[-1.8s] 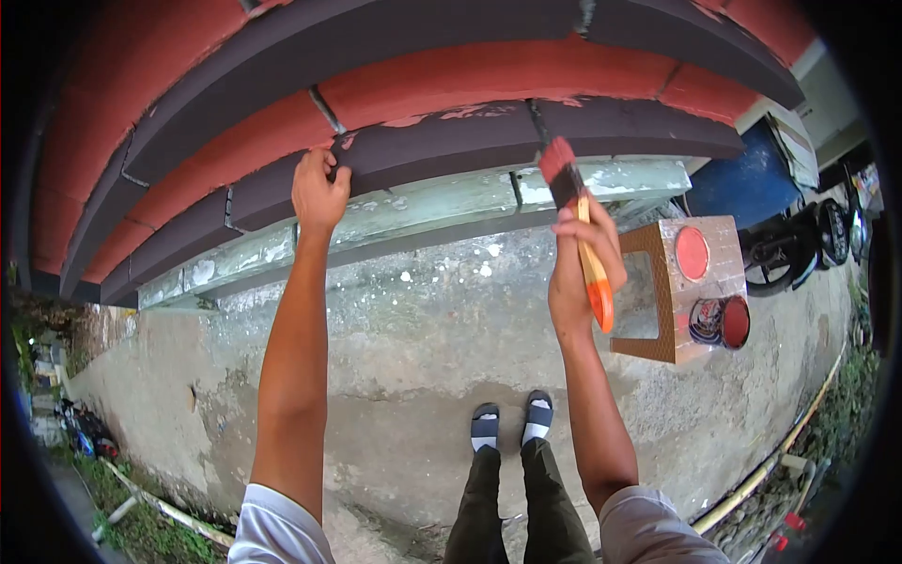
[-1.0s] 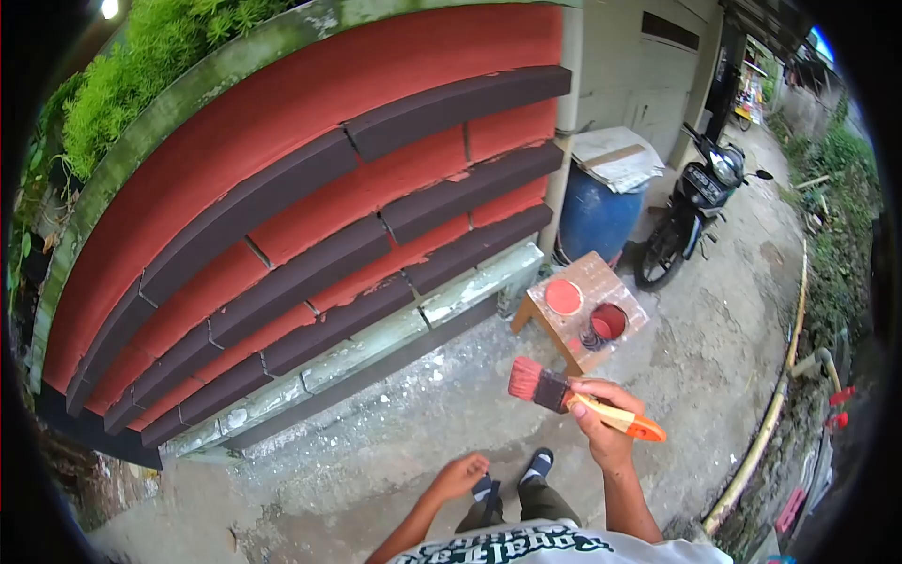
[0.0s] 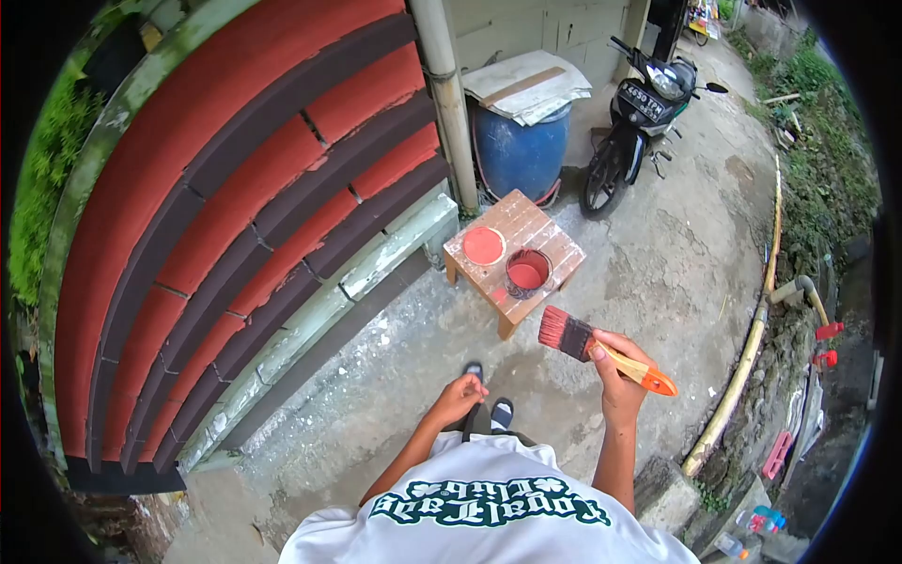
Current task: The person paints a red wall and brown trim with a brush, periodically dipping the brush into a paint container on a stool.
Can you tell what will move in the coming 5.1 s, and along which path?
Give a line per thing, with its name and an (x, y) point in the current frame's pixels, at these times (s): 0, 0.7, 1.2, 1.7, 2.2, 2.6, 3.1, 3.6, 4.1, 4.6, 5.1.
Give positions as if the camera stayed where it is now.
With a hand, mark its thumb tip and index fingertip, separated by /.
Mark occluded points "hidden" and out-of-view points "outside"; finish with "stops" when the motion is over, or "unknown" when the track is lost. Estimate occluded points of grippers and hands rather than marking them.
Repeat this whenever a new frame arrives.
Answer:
paintbrush with orange-tipped wooden handle: (605, 352) (576, 252) (554, 255) (536, 260) (524, 270) (522, 269) (545, 259) (557, 262) (558, 262) (563, 245) (565, 237)
left hand: (478, 393)/(478, 391) (491, 298)/(491, 302) (483, 302)/(483, 308) (485, 331)/(483, 333) (475, 351)/(470, 351) (475, 352)/(470, 353) (468, 342)/(464, 343) (466, 320)/(461, 322) (468, 323)/(463, 325) (469, 339)/(464, 340) (464, 366)/(461, 369)
right hand: (594, 349)/(594, 335) (566, 244)/(569, 241) (546, 249)/(544, 251) (531, 259)/(531, 256) (521, 272)/(519, 268) (522, 272)/(517, 265) (542, 258)/(542, 256) (562, 257)/(555, 259) (563, 256)/(557, 259) (565, 238)/(557, 242) (567, 230)/(559, 232)

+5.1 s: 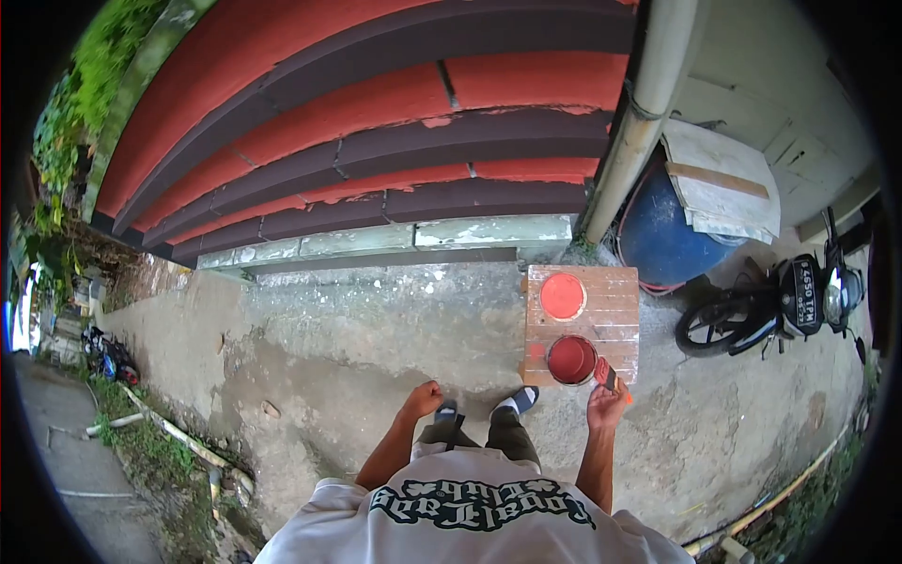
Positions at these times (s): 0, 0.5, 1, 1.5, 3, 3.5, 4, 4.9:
paintbrush with orange-tipped wooden handle: (615, 384) (550, 391) (400, 405) (341, 362) (309, 245) (297, 217) (297, 216) (327, 221)
left hand: (441, 396)/(436, 395) (394, 423)/(391, 423) (340, 469)/(343, 471) (318, 447)/(319, 447) (291, 212)/(290, 216) stops
right hand: (623, 379)/(615, 374) (563, 396)/(558, 378) (399, 409)/(406, 386) (335, 358)/(342, 342) (304, 244)/(312, 233) (296, 215)/(289, 212) (296, 214)/(289, 211) (325, 215)/(318, 211)

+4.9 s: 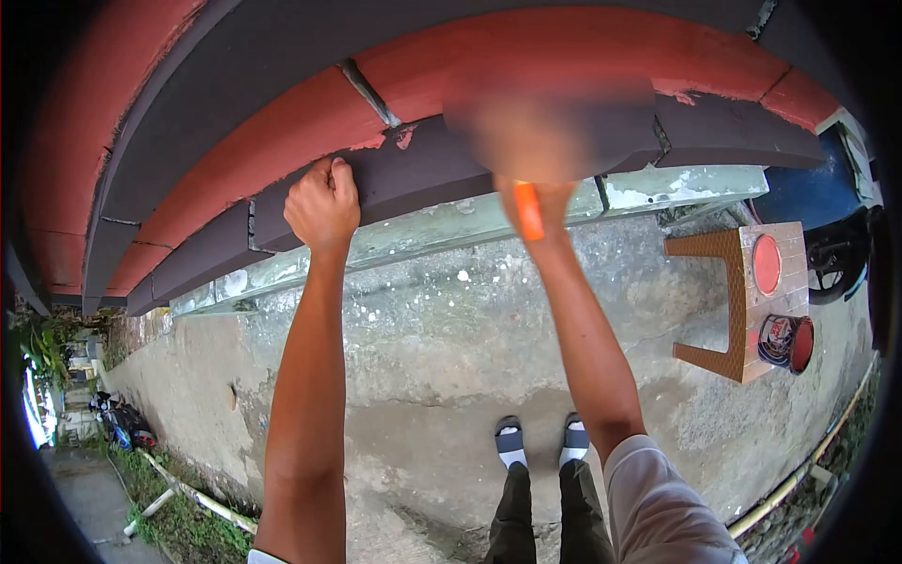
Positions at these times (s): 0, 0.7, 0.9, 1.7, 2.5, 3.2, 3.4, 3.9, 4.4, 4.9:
paintbrush with orange-tipped wooden handle: (519, 162) (594, 155) (627, 160) (604, 144) (617, 142) (636, 141) (712, 141) (723, 139) (705, 133) (599, 128)
right hand: (498, 144)/(487, 130) (567, 129)/(566, 118) (603, 132)/(602, 120) (587, 129)/(586, 120) (603, 137)/(604, 128) (626, 137)/(625, 128) (700, 127)/(701, 120) (729, 125)/(725, 113) (708, 115)/(710, 104) (586, 113)/(599, 81)

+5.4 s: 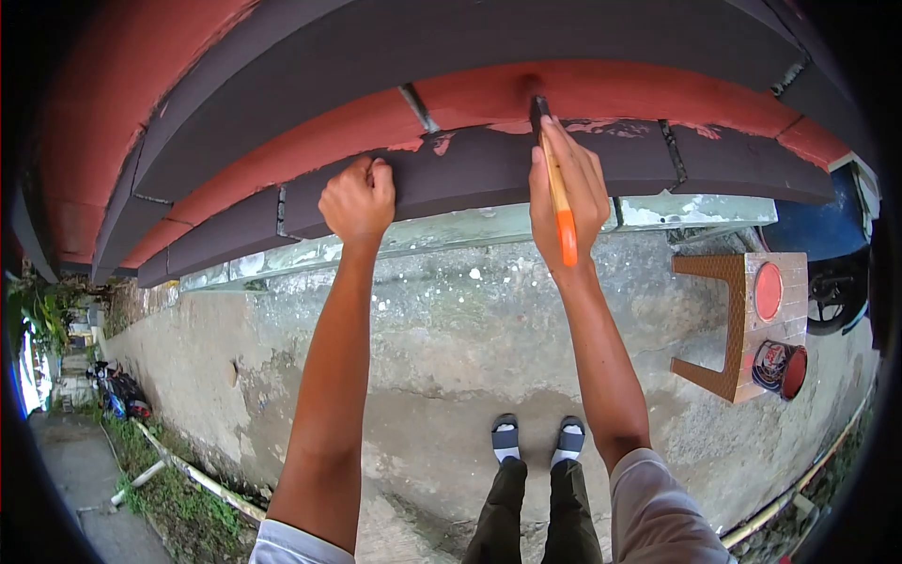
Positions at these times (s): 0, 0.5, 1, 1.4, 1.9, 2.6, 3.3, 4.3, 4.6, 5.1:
paintbrush with orange-tipped wooden handle: (551, 169) (449, 182) (499, 151) (695, 149) (478, 143) (548, 144) (650, 142) (426, 145) (649, 148) (672, 144)
right hand: (540, 154)/(544, 122) (446, 187)/(430, 170) (485, 146)/(473, 122) (682, 131)/(682, 111) (463, 147)/(453, 118) (529, 145)/(526, 125) (635, 130)/(642, 113) (408, 131)/(391, 112) (618, 110)/(615, 89) (658, 129)/(649, 111)

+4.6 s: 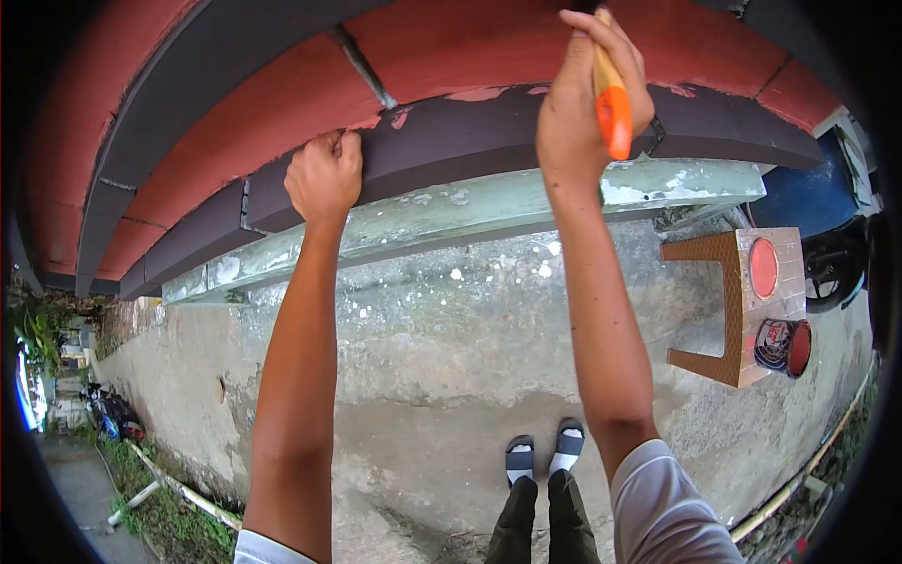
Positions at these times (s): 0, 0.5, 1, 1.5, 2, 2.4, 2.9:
paintbrush with orange-tipped wooden handle: (606, 68) (637, 77) (733, 90) (813, 108) (749, 170) (681, 544) hidden
left hand: (347, 134)/(341, 147) (344, 134)/(334, 143) (328, 138)/(318, 139) (333, 139)/(325, 141) (357, 135)/(345, 141) (534, 513)/(535, 490) outside
right hand: (564, 33)/(556, 10) (618, 62)/(605, 43) (720, 74)/(708, 61) (809, 87)/(803, 78) (741, 159)/(730, 155) (670, 541)/(665, 541) unknown

